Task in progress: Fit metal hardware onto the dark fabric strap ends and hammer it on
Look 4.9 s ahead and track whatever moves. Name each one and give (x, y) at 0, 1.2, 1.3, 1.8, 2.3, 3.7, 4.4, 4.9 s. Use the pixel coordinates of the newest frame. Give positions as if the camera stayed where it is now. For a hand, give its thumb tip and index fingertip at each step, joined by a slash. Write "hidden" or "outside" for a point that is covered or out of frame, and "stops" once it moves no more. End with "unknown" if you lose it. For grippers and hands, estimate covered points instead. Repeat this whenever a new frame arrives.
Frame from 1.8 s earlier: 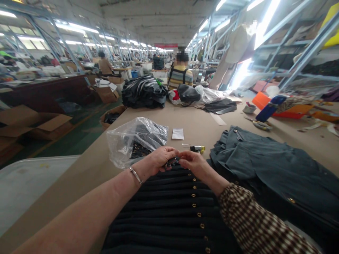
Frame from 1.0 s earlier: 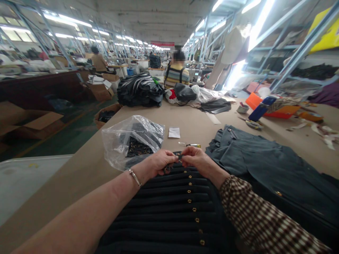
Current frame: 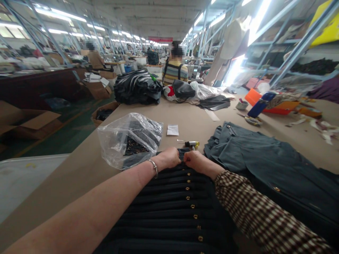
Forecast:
handful of dark pull straps with metal hardware: hidden (170, 164) (170, 167) hidden hidden (172, 173) hidden hidden
dark pull strap with metal hardware: hidden (183, 154) (183, 157) (182, 165) (181, 165) hidden hidden hidden
dark pull strap with metal hardware: hidden hidden hidden hidden hidden hidden (185, 160) (187, 168)
left hand: (182, 160)/(178, 160) (183, 153)/(178, 158) (185, 156)/(181, 162) (181, 169)/(180, 170) (178, 169)/(177, 171) (185, 154)/(184, 163) (187, 157)/(183, 162) (185, 170)/(184, 172)
right hand: (188, 163)/(184, 164) (184, 152)/(187, 154) (184, 155)/(185, 156) (187, 167)/(183, 167) (188, 168)/(183, 169) (174, 167)/(174, 164) (184, 160)/(185, 160) (190, 171)/(190, 172)

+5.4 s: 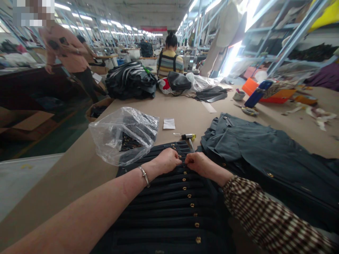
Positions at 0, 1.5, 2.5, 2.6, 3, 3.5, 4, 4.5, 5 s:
handful of dark pull straps with metal hardware: hidden hidden hidden hidden (164, 168) (168, 170) (168, 180) (167, 184) hidden
dark pull strap with metal hardware: hidden (183, 159) (184, 168) (182, 168) hidden hidden hidden hidden hidden
dark pull strap with metal hardware: hidden hidden hidden hidden (174, 166) (177, 160) (182, 164) (183, 172) (182, 176)
left hand: (179, 163)/(179, 166) (183, 157)/(181, 163) (180, 170)/(179, 173) (179, 170)/(177, 173) (179, 151)/(177, 159) (179, 150)/(177, 154) (184, 164)/(179, 167) (183, 175)/(180, 178) (178, 179)/(177, 181)
right hand: (190, 165)/(186, 166) (185, 161)/(184, 162) (191, 172)/(188, 175) (191, 172)/(189, 175) (177, 168)/(175, 166) (179, 163)/(178, 163) (185, 168)/(183, 169) (186, 172)/(183, 177) (190, 177)/(184, 180)

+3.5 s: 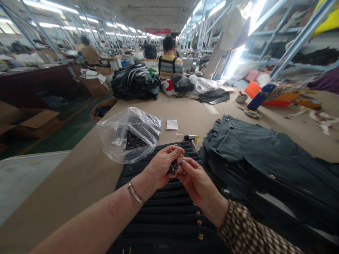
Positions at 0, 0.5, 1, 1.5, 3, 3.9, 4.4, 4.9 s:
handful of dark pull straps with metal hardware: (173, 168) (172, 178) (171, 182) hidden hidden hidden (172, 187) (171, 197)
dark pull strap with metal hardware: (181, 159) (186, 163) (186, 171) (185, 175) hidden hidden hidden hidden
left hand: (184, 148)/(182, 153) (188, 162)/(182, 166) (186, 173)/(183, 176) (181, 177)/(181, 179) (183, 185)/(181, 191) (179, 184)/(174, 190) (187, 165)/(182, 174) (191, 177)/(185, 185)
right hand: (184, 161)/(182, 161) (189, 167)/(186, 168) (189, 171)/(187, 175) (193, 176)/(187, 179) (193, 184)/(189, 188) (192, 183)/(191, 187) (172, 190)/(169, 186) (188, 180)/(189, 185)

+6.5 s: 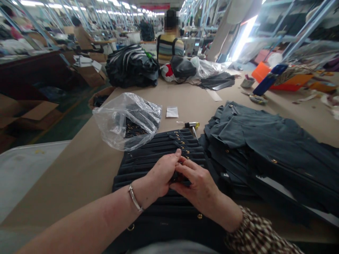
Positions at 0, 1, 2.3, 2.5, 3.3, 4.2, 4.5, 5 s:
handful of dark pull straps with metal hardware: (177, 176) hidden hidden hidden (180, 186) hidden hidden hidden
left hand: (185, 150)/(185, 163) (195, 185)/(193, 192) (190, 184)/(188, 192) (189, 183)/(187, 191) (187, 153)/(192, 168) (194, 189)/(192, 197) (195, 195)/(191, 202) (197, 194)/(190, 199)
right hand: (173, 183)/(171, 173) (205, 188)/(199, 188) (202, 188)/(199, 193) (202, 187)/(199, 192) (176, 189)/(175, 185) (202, 193)/(198, 195) (207, 197)/(200, 201) (207, 197)/(204, 202)

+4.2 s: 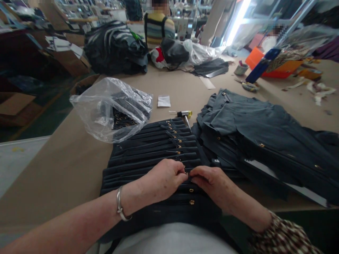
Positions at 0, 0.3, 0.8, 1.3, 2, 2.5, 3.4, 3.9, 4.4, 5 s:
dark pull strap with metal hardware: (189, 176) (190, 182) (189, 181) hidden hidden hidden hidden hidden hidden (181, 171)
dark pull strap with metal hardware: hidden hidden hidden (189, 179) (187, 173) (194, 184) (190, 184) hidden hidden hidden
dark pull strap with metal hardware: hidden hidden hidden hidden hidden hidden hidden hidden (186, 179) (195, 198)
left hand: (186, 176)/(183, 184) (187, 181)/(182, 188) (188, 180)/(182, 185) (183, 149)/(189, 159) (189, 173)/(185, 182) (193, 186)/(184, 195) (187, 186)/(183, 192) (193, 168)/(189, 174) (187, 154)/(192, 162) (190, 196)/(186, 206)
right hand: (193, 179)/(189, 181) (198, 182)/(191, 187) (198, 182)/(195, 187) (179, 178)/(176, 175) (188, 174)/(190, 175) (201, 185)/(193, 188) (199, 190)/(194, 194) (191, 179)/(187, 184) (175, 178)/(173, 180) (196, 200)/(197, 203)

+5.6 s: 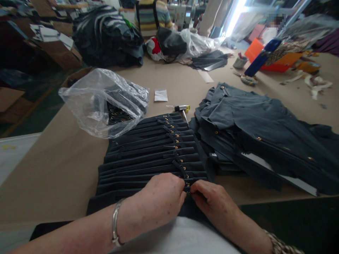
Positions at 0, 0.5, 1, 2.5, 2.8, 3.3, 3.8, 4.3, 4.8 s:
small mallet with black and yellow head: (184, 114) (184, 114) (184, 113) (185, 117) (180, 123) (187, 115) (197, 125) (188, 143) (195, 143)
dark pull strap with metal hardware: (189, 193) (181, 200) stops
left hand: (186, 191)/(179, 200) (153, 156)/(152, 164) (110, 103)/(116, 104) (171, 136)/(164, 125) stops
right hand: (197, 194)/(193, 199) (197, 188)/(197, 194) (194, 130)/(189, 129) (202, 139)/(197, 129) (201, 141)/(194, 131) (205, 140)/(201, 128) (207, 155)/(204, 140) (211, 166)/(204, 151) (216, 172)/(211, 155)

